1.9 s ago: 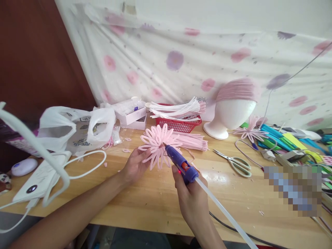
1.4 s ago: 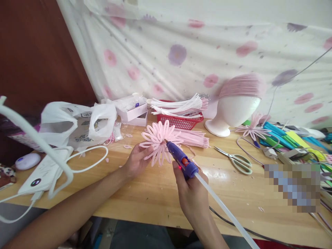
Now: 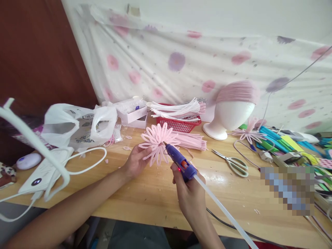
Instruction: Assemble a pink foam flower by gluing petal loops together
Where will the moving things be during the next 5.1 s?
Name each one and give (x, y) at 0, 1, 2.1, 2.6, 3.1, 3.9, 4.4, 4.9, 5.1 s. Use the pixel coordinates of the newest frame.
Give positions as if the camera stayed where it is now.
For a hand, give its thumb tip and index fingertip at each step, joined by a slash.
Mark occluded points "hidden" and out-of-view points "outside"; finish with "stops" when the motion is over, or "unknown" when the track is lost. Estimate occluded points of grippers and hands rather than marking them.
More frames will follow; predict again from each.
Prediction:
blue hot glue gun: hidden (179, 163) (228, 181) stops
small pink petal loop: hidden hidden hidden hidden hidden (175, 139) (166, 138) (164, 139) (164, 139)

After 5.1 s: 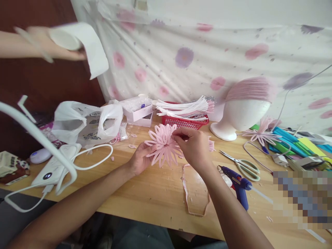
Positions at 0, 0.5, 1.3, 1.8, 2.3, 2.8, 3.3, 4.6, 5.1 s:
right hand: (176, 136)/(172, 138) (176, 138)/(171, 140) (176, 136)/(171, 137) (171, 143)/(172, 134) (171, 143)/(171, 136) (171, 143)/(170, 136) (170, 144)/(166, 134) (169, 145)/(165, 139) (169, 144)/(165, 139)

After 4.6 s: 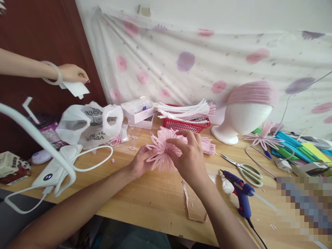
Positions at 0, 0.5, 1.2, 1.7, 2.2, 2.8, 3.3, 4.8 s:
left hand: (160, 149)/(163, 149) (158, 147)/(161, 150) (160, 146)/(160, 148) (154, 140)/(158, 146) (157, 142)/(156, 149) (157, 143)/(156, 149) (157, 144)/(159, 149) (159, 150)/(163, 147)
right hand: (170, 148)/(166, 143) (170, 147)/(166, 142) (166, 147)/(162, 144) (167, 148)/(161, 143) (166, 147)/(161, 142) (168, 148)/(167, 140) (168, 147)/(166, 145) (173, 151)/(173, 145)

